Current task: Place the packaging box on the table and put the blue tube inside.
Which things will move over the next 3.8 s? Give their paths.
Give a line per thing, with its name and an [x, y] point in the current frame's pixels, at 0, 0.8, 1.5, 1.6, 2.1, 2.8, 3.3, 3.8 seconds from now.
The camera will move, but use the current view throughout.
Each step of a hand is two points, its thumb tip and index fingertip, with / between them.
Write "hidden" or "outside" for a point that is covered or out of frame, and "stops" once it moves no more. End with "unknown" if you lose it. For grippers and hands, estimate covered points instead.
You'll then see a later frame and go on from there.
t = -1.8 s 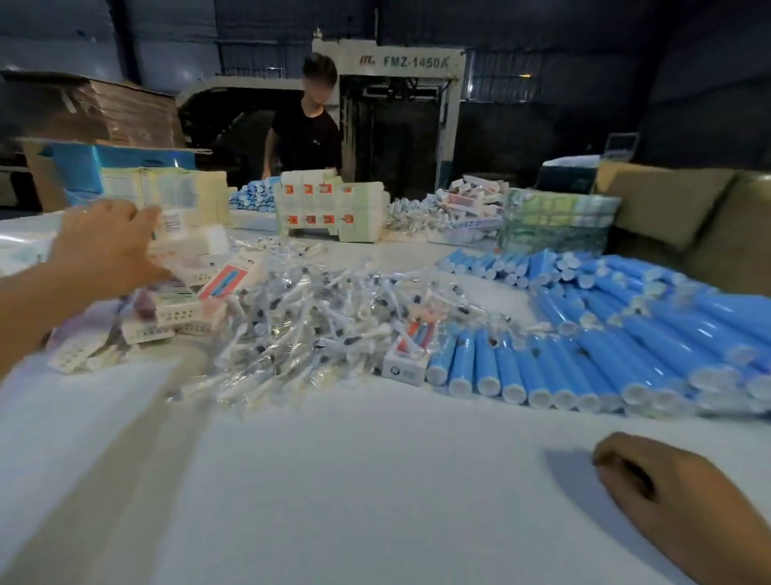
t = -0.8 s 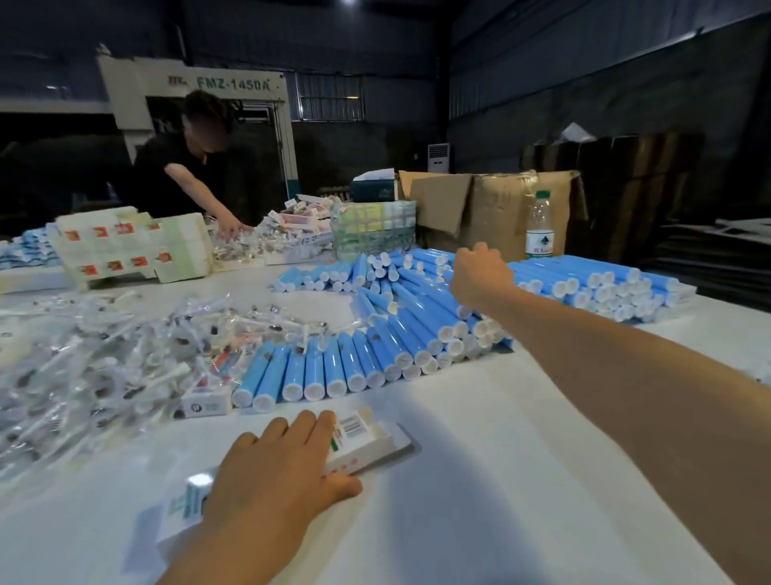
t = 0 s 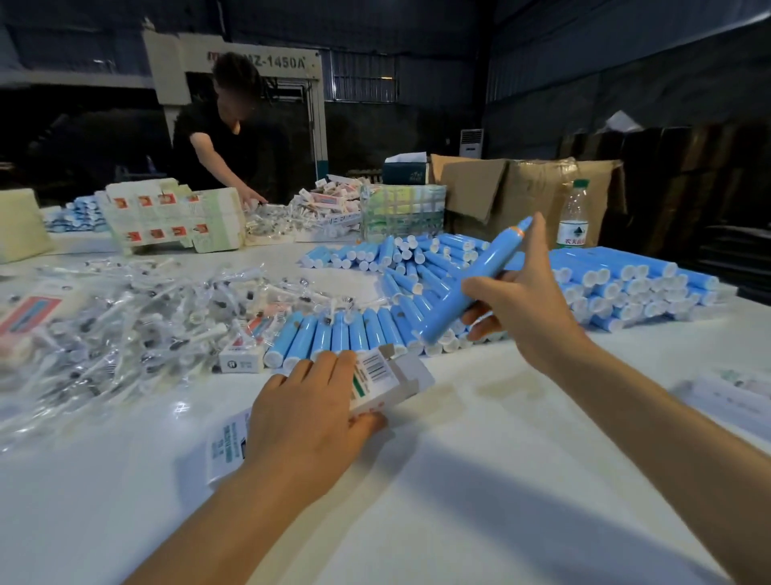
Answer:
white printed packaging box: [316, 413] [307, 421] [313, 441] [312, 440] [307, 435] [339, 426] [316, 419] [323, 425]
transparent wrapped tube: hidden hidden hidden [233, 316] [376, 279] hidden hidden hidden
left hand: [389, 398]/[357, 341] [385, 403]/[350, 349] [369, 436]/[339, 390] unknown
right hand: [459, 282]/[527, 206] [465, 331]/[441, 352] [236, 323]/[249, 328] [246, 326]/[245, 328] [374, 288]/[375, 240] [416, 359]/[406, 367] [418, 379]/[409, 378] [414, 385]/[406, 354]

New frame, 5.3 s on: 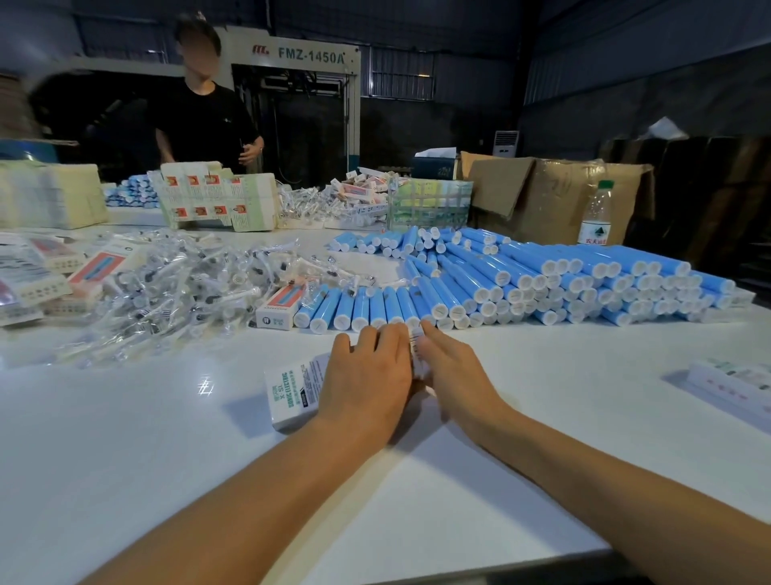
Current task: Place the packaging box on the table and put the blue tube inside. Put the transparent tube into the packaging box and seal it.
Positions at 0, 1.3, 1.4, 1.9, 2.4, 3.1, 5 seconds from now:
white printed packaging box: [347, 374] [336, 375] [337, 378] [331, 374] [365, 361] outside hidden
left hand: [409, 367]/[400, 317] [411, 366]/[384, 301] [410, 369]/[386, 306] [409, 364]/[383, 299] [422, 402]/[383, 352] [438, 393]/[436, 369] unknown
right hand: [419, 334]/[406, 326] [418, 342]/[428, 364] [421, 346]/[429, 371] [417, 354]/[421, 367] [398, 386]/[387, 311] outside unknown

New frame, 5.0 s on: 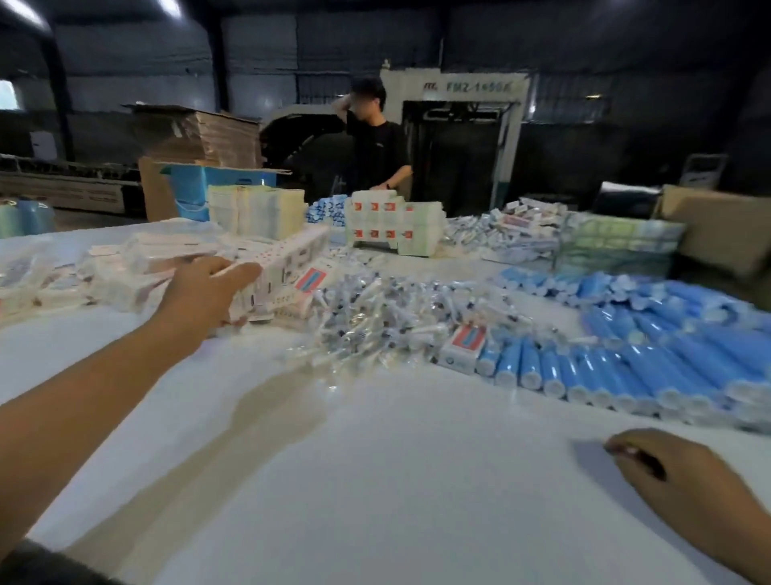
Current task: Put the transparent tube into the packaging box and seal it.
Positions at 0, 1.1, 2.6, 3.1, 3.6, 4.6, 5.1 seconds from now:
white printed packaging box: hidden [581, 455] [580, 441] [575, 444] [552, 444] [537, 455] [575, 425]
blue tube with white cap: hidden hidden outside [737, 440] hidden hidden hidden

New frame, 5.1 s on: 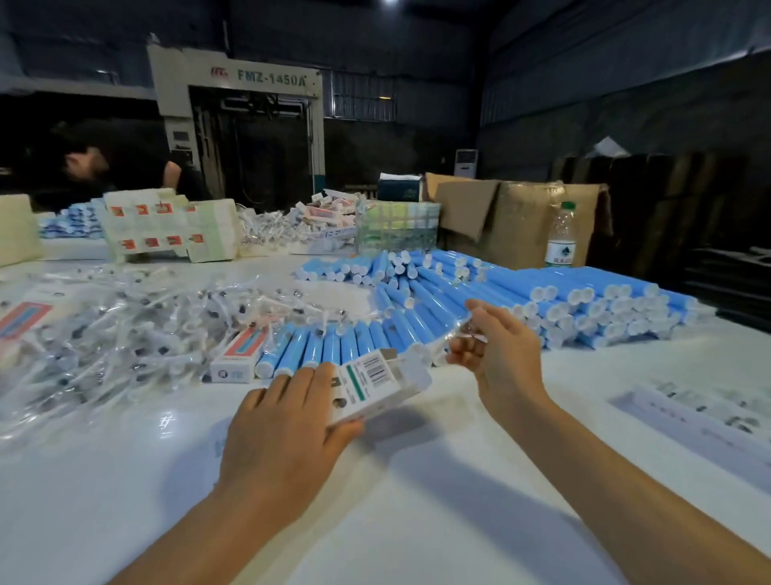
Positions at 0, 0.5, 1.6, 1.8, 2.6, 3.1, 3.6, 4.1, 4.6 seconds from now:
white printed packaging box: [319, 404] [335, 404] [300, 413] [299, 415] [304, 420] [309, 427] [313, 418] [309, 420] [308, 425]
transparent wrapped tube: [451, 338] [426, 364] hidden hidden hidden hidden hidden hidden hidden
left hand: [356, 418]/[321, 380] [367, 419]/[326, 385] [354, 405]/[320, 347] [354, 411]/[322, 349] [363, 413]/[330, 353] [372, 424]/[339, 359] [366, 418]/[334, 350] stops
right hand: [468, 312]/[460, 303] [421, 342]/[427, 344] [383, 386]/[379, 396] [384, 384]/[394, 335] [382, 374]/[408, 354] [379, 383]/[364, 398] [395, 379]/[369, 387] [380, 391]/[369, 363] [387, 388]/[390, 394]

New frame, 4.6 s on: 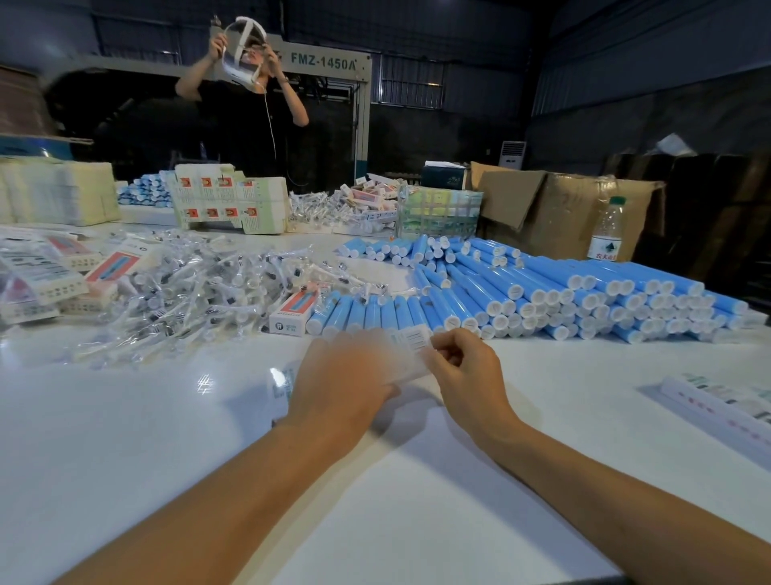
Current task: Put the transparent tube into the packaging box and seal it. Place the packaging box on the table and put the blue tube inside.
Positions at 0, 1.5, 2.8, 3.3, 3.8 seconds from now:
white printed packaging box: [354, 370] [765, 440] hidden hidden hidden
left hand: [402, 374]/[379, 312] [428, 397]/[421, 393] unknown
right hand: [425, 347]/[428, 350] outside unknown

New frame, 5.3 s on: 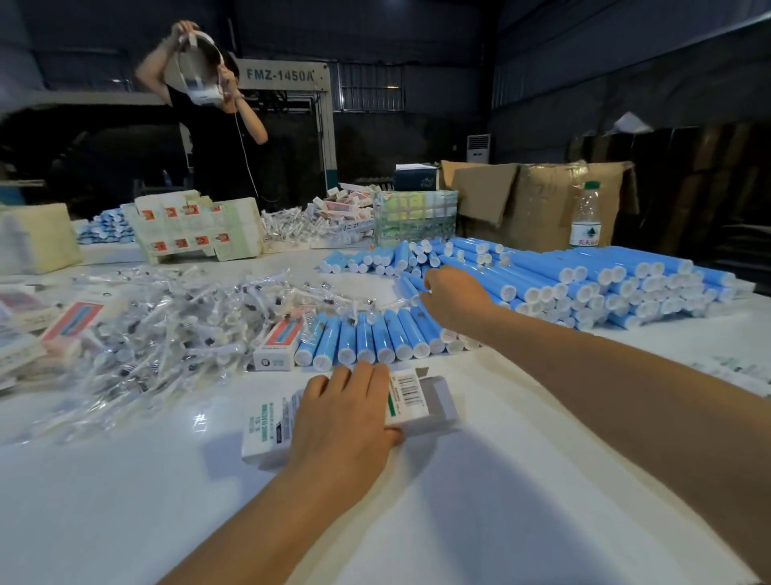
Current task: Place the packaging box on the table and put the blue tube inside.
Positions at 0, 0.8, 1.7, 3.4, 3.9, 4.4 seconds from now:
white printed packaging box: [343, 419] [334, 411] [331, 408] [345, 418] [333, 419] [321, 419]
blue tube with white cap: hidden [442, 302] [455, 338] hidden hidden hidden
left hand: [412, 408]/[391, 346] [405, 406]/[379, 346] [395, 391]/[363, 345] [386, 420]/[366, 367] unknown
right hand: [432, 288]/[433, 293] [434, 295]/[455, 299] [459, 324]/[464, 322] [325, 271]/[317, 294] [210, 353]/[206, 357] [319, 240]/[324, 182]

